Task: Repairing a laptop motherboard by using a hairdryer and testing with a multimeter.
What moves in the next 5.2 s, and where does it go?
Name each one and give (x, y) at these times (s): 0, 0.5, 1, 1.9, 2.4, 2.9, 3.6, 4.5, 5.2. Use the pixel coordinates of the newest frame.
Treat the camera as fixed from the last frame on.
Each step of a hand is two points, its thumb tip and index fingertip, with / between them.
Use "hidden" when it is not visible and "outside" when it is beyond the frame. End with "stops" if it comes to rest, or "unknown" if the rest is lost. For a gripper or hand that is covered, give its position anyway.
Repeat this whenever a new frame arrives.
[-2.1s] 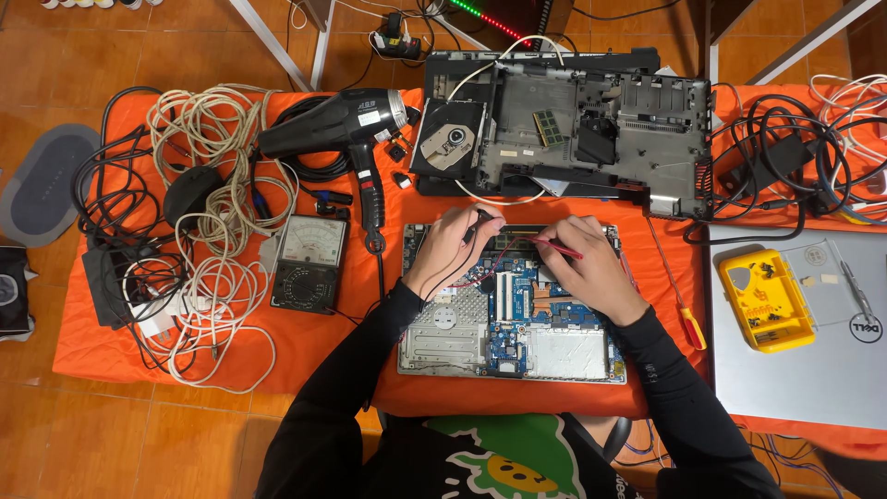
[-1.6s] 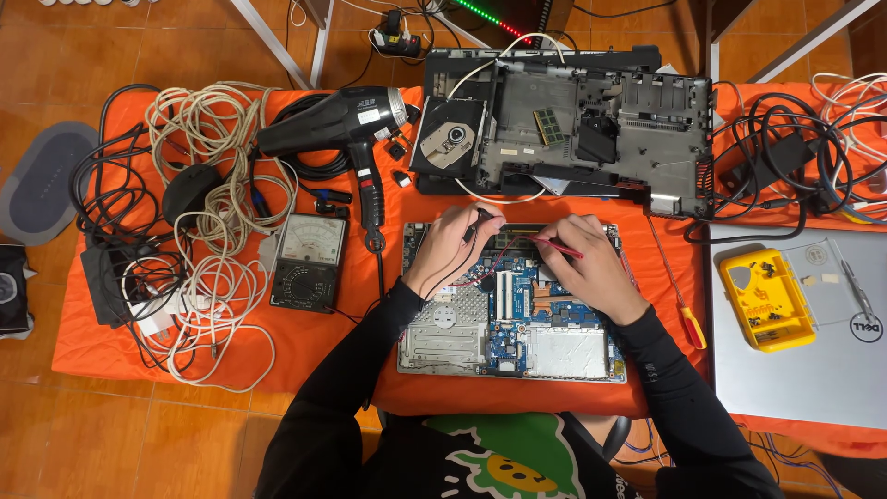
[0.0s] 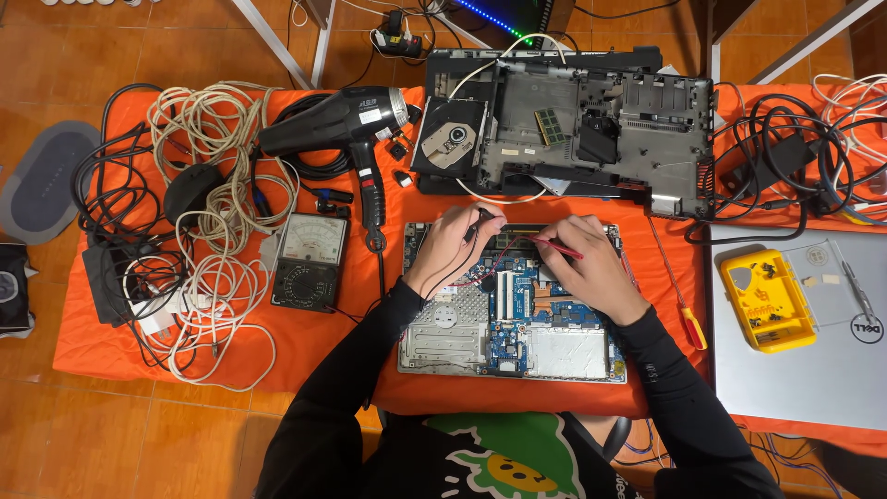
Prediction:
black multimeter probe: (481, 219) (481, 219) (481, 219) (482, 219) (481, 219) (481, 219) (479, 220) (487, 219) (534, 239)
left hand: (499, 225)/(497, 218) (499, 225)/(497, 218) (499, 224)/(496, 217) (499, 225)/(496, 217) (499, 225)/(497, 218) (500, 224)/(498, 217) (498, 223)/(495, 217) (503, 224)/(498, 219) (533, 251)/(547, 229)

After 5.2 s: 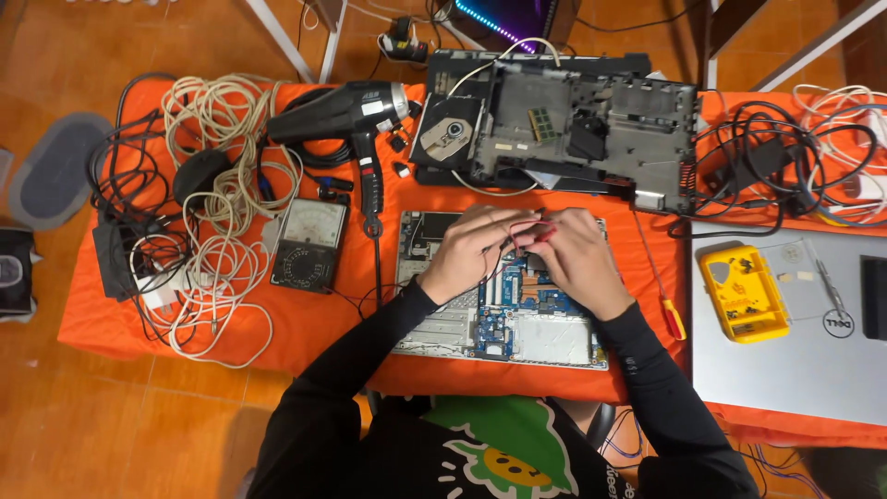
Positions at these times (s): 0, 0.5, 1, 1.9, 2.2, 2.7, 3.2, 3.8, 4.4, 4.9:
red multimeter probe: (542, 233) (419, 196) (237, 178) (271, 188) stops
black multimeter probe: (518, 227) (404, 204) (234, 178) (264, 195) stops
left hand: (517, 238)/(530, 216) (423, 204)/(413, 195) (222, 164)/(211, 163) (450, 211)/(448, 169) (494, 235)/(492, 204) (494, 235)/(491, 220) (504, 239)/(496, 216) (494, 226)/(491, 219) (498, 234)/(504, 213) (505, 242)/(508, 210)
right hand: (531, 248)/(537, 237) (530, 243)/(535, 210) (533, 229)/(531, 207) (529, 242)/(537, 211) (528, 244)/(534, 210) (532, 240)/(532, 217) (531, 234)/(537, 216) (532, 236)/(542, 224) (536, 235)/(547, 225) (532, 240)/(545, 217)

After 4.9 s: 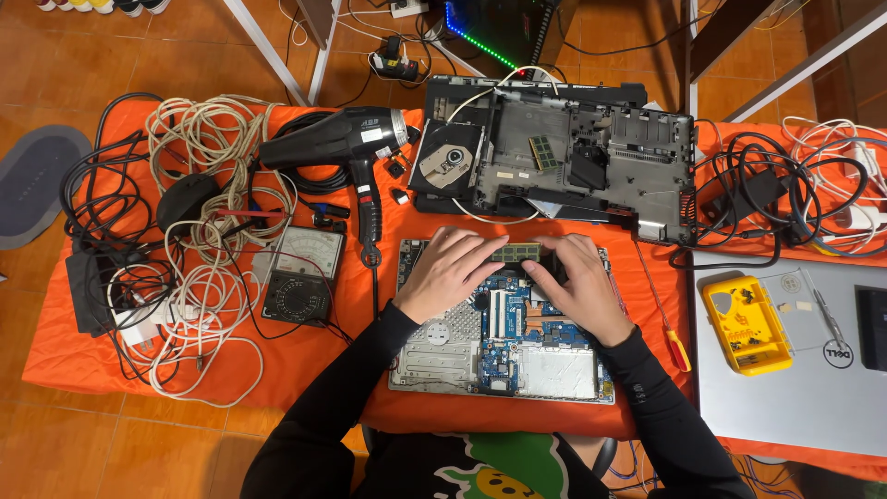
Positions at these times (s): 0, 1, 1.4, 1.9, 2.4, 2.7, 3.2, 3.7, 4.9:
black multimeter probe: (247, 219) (247, 219) (247, 219) (247, 219) (247, 219) (247, 219) (247, 219) (247, 219) (233, 235)
green RAM stick: (516, 252) (516, 258) (515, 259) (517, 259) (515, 257) (512, 257) (512, 255) (513, 263) (572, 178)
left hand: (499, 269)/(502, 237) (501, 271)/(504, 241) (497, 268)/(505, 248) (503, 275)/(507, 247) (498, 271)/(506, 239) (497, 272)/(501, 235) (496, 270)/(498, 233) (495, 264)/(493, 253) (248, 228)/(198, 209)
right hand: (526, 268)/(539, 244) (522, 278)/(537, 250) (530, 269)/(538, 265) (530, 268)/(532, 251) (522, 282)/(530, 244) (523, 280)/(532, 247) (522, 278)/(532, 246) (528, 275)/(533, 268) (595, 185)/(597, 169)

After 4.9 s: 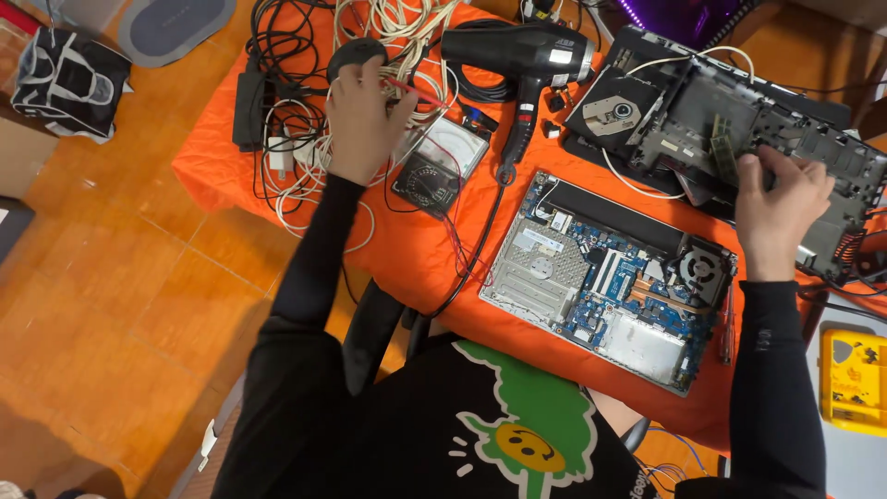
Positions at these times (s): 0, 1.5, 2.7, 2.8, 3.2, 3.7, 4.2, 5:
red multimeter probe: (413, 93) (688, 299) (647, 308) (645, 308) (640, 313) (643, 318) stops
black multimeter probe: (398, 97) (710, 274) (637, 231) (638, 232) (635, 233) (650, 230) stops
green RAM stick: (730, 161) (713, 177) stops
left hand: (409, 97)/(380, 60) (680, 292)/(737, 261) (644, 244)/(630, 243) (645, 245)/(633, 242) (641, 246)/(628, 245) (656, 243)/(643, 242) stops
right hand: (752, 175)/(760, 160) (658, 292)/(673, 281) (629, 310)/(623, 309) (627, 310)/(620, 308) (621, 312)/(616, 310) (627, 321)/(625, 316) stops

